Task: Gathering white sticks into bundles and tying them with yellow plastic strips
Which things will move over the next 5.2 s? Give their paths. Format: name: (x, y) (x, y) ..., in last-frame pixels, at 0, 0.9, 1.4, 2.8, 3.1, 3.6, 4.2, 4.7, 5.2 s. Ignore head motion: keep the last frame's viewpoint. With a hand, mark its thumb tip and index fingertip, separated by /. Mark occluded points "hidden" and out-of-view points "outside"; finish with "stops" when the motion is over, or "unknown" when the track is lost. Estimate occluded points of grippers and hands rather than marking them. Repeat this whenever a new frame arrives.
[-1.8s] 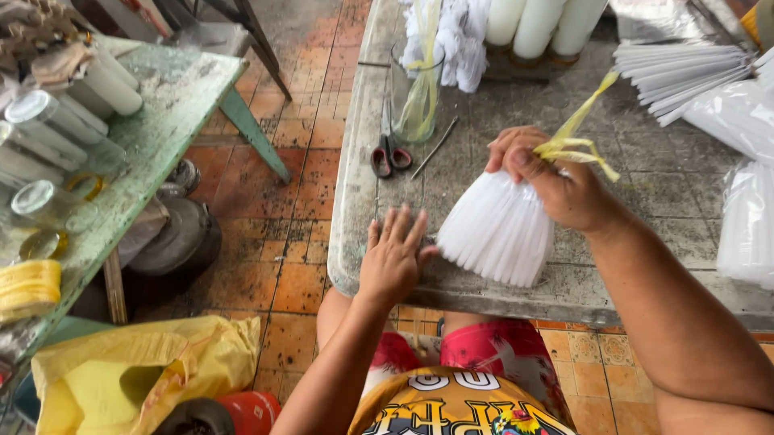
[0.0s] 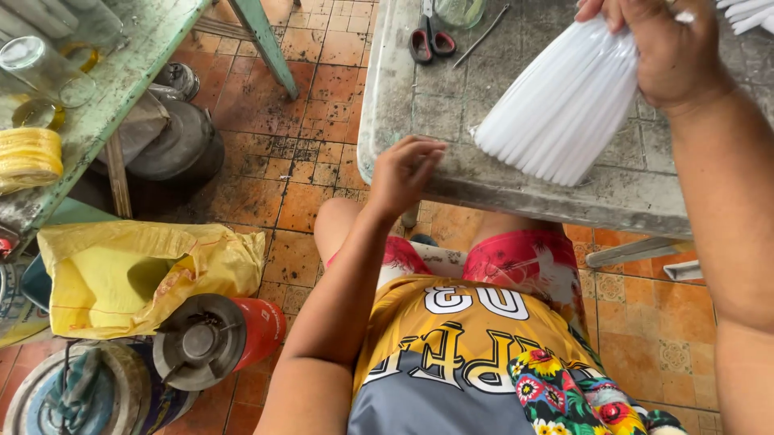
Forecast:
bagged bundle of white sticks: hidden (568, 60) (569, 9) (604, 68) (609, 67) (560, 69) (551, 77) (557, 79) (566, 81)
yellow plastic strip: hidden hidden hidden outside (562, 9) outside outside outside (547, 35)
left hand: (434, 153)/(439, 149) (365, 176)/(364, 185) (315, 113)/(321, 117) outside (504, 47)/(513, 34) outside outside outside (524, 63)/(532, 82)

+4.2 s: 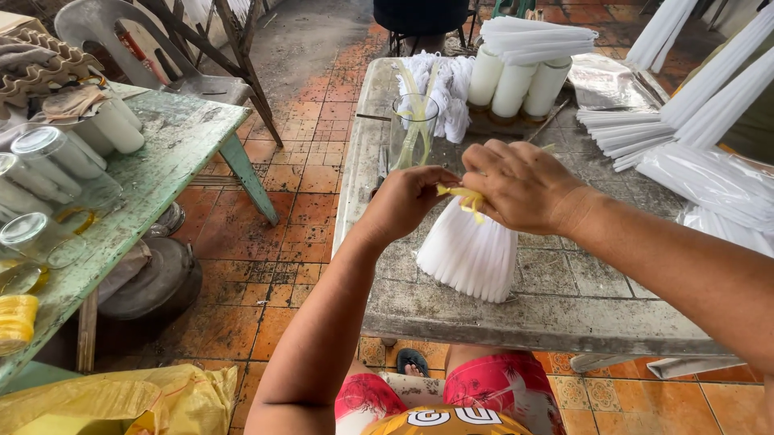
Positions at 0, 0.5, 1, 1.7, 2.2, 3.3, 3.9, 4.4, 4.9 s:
bagged bundle of white sticks: (469, 248) (473, 251) (479, 254) (482, 241) (481, 265) (457, 241) (495, 256) (492, 254) (477, 249)
yellow plastic strip: (453, 183) (435, 189) (459, 222) (532, 194) (586, 173) hidden (496, 163) (503, 160) hidden
left hand: (451, 189)/(458, 179) (430, 190)/(437, 194) (445, 242)/(455, 253) (563, 283)/(580, 258) (477, 140)/(476, 153) (559, 251)/(560, 247) (504, 194)/(509, 192) (504, 187)/(503, 196) (452, 157)/(461, 174)
right hand: (470, 199)/(482, 186) (464, 206)/(481, 193) (468, 187)/(489, 187) (471, 187)/(494, 187) (452, 210)/(466, 201) (458, 192)/(476, 187) (453, 203)/(468, 203) (444, 210)/(454, 209) (458, 198)/(466, 191)

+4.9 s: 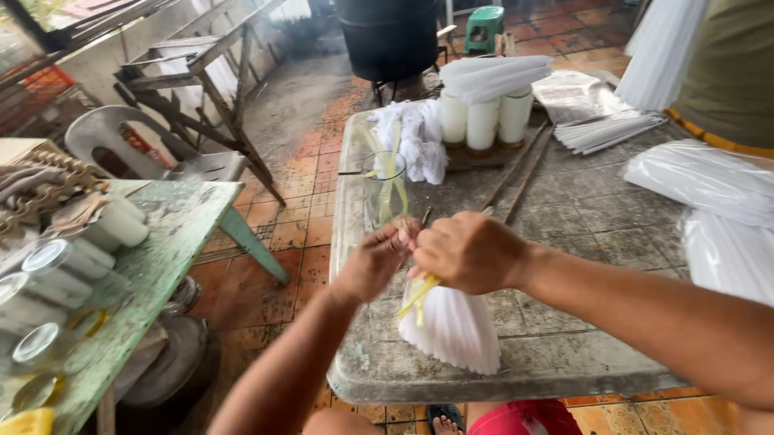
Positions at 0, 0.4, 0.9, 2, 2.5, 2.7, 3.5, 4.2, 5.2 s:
left hand: (409, 230)/(422, 245) (450, 305)/(448, 300) (452, 282)/(455, 276) (431, 286)/(434, 276) (436, 278)/(435, 281) (420, 277)/(418, 275) (434, 280)/(438, 280) (406, 260)/(411, 263) (403, 262)/(391, 268)
right hand: (422, 271)/(430, 260) (437, 245)/(442, 228) (465, 268)/(465, 253) (459, 277)/(451, 274) (444, 273)/(442, 249) (444, 277)/(443, 248) (441, 299)/(450, 269) (472, 286)/(473, 284) (491, 270)/(489, 279)

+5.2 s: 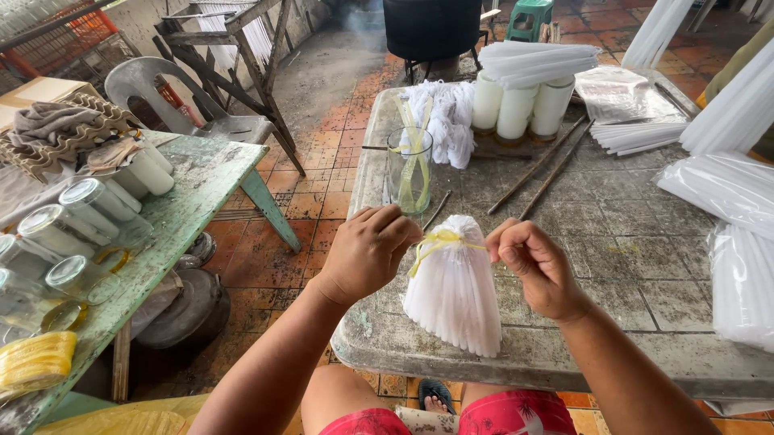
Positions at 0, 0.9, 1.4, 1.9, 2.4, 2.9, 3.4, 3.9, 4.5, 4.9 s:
yellow plastic strip: (460, 240) (483, 208) (490, 205) (430, 217) (447, 220) (446, 220) (478, 201) (480, 233) (480, 195) (488, 198)
left hand: (419, 233)/(406, 237) (453, 236)/(442, 238) (453, 249)/(456, 248) (393, 205)/(391, 206) (446, 238)/(441, 231) (398, 214)/(410, 222) (437, 207)/(432, 205) (448, 229)/(447, 221) (438, 232)/(436, 224) (418, 213)/(423, 218)
right hand: (507, 250)/(503, 260) (426, 282)/(450, 204) (439, 268)/(461, 202) (433, 271)/(473, 203) (443, 258)/(455, 234) (467, 227)/(457, 230) (445, 247)/(451, 238) (452, 237)/(450, 243) (449, 242)/(449, 242) (458, 232)/(456, 231)

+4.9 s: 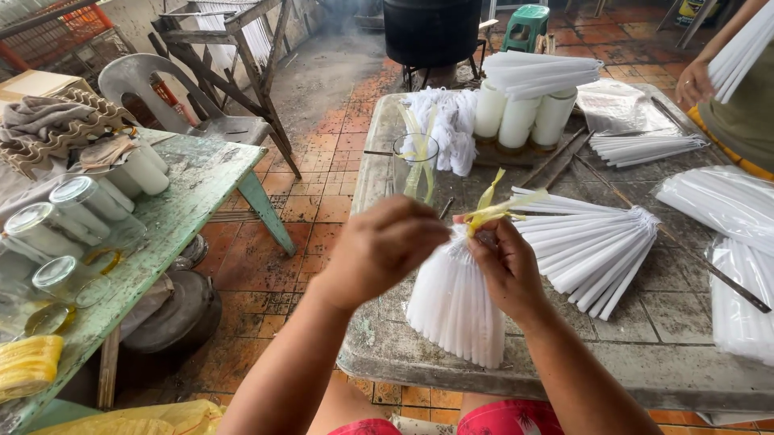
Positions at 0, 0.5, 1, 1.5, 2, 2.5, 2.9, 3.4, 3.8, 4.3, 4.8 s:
yellow plastic strip: (502, 208) (471, 216) (452, 202) (439, 208) (434, 189) (446, 213) (415, 194) (417, 194) (510, 238) (509, 206) (402, 233)
left hand: (438, 222)/(442, 227) (450, 204)/(452, 197) (439, 213)/(438, 197) (435, 225)/(433, 214) (451, 226)/(454, 226) (445, 221)/(444, 224) (440, 227)/(442, 229) (435, 225)/(428, 228) (466, 222)/(461, 221) (457, 222)/(458, 225) (440, 214)/(441, 215)
right hand: (471, 241)/(469, 239) (463, 262)/(476, 225) (468, 255)/(479, 222) (457, 222)/(464, 219) (460, 225)/(462, 227) (463, 228)/(458, 233) (465, 227)/(461, 230) (459, 230)/(460, 233) (479, 224)/(484, 220) (495, 206)/(490, 203) (494, 239)/(478, 205)

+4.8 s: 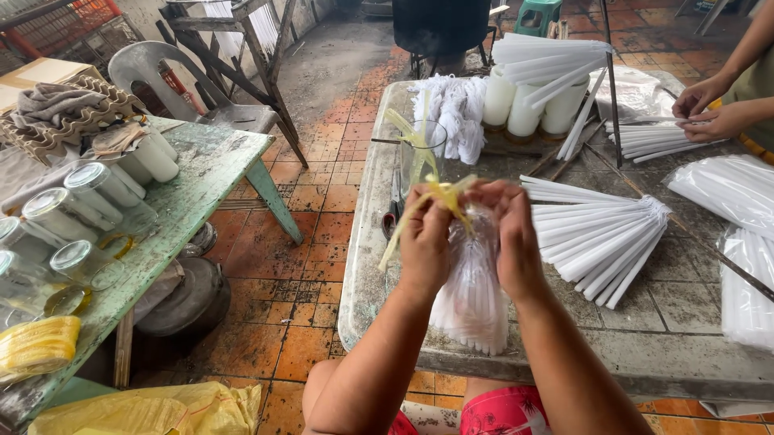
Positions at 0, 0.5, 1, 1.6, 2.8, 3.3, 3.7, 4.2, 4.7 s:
bagged bundle of white sticks: (469, 290) (459, 290) (453, 274) (445, 217) (472, 204) (478, 208) (472, 221) (494, 241) (494, 241)
yellow plastic strip: (409, 217) (449, 242) (464, 191) (523, 198) (507, 217) (489, 222) (481, 231) (483, 243) (493, 251)
scissors with red and black handles: (394, 208) (394, 208) (394, 208) (394, 208) (432, 203) stops
left hand: (448, 199)/(448, 200) (389, 144)/(388, 147) (431, 170)/(437, 166) (418, 230)/(429, 217) (435, 239)/(438, 238) (496, 243)/(485, 199) (483, 238)/(478, 217) (480, 256)/(483, 224) (487, 249)/(480, 235)
right hand: (501, 224)/(487, 190) (462, 244)/(468, 210) (458, 228)/(465, 216) (486, 206)/(475, 216) (487, 214)/(485, 207) (469, 221)/(486, 184) (482, 243)/(491, 235) (511, 262)/(512, 233) (518, 260)/(520, 240)

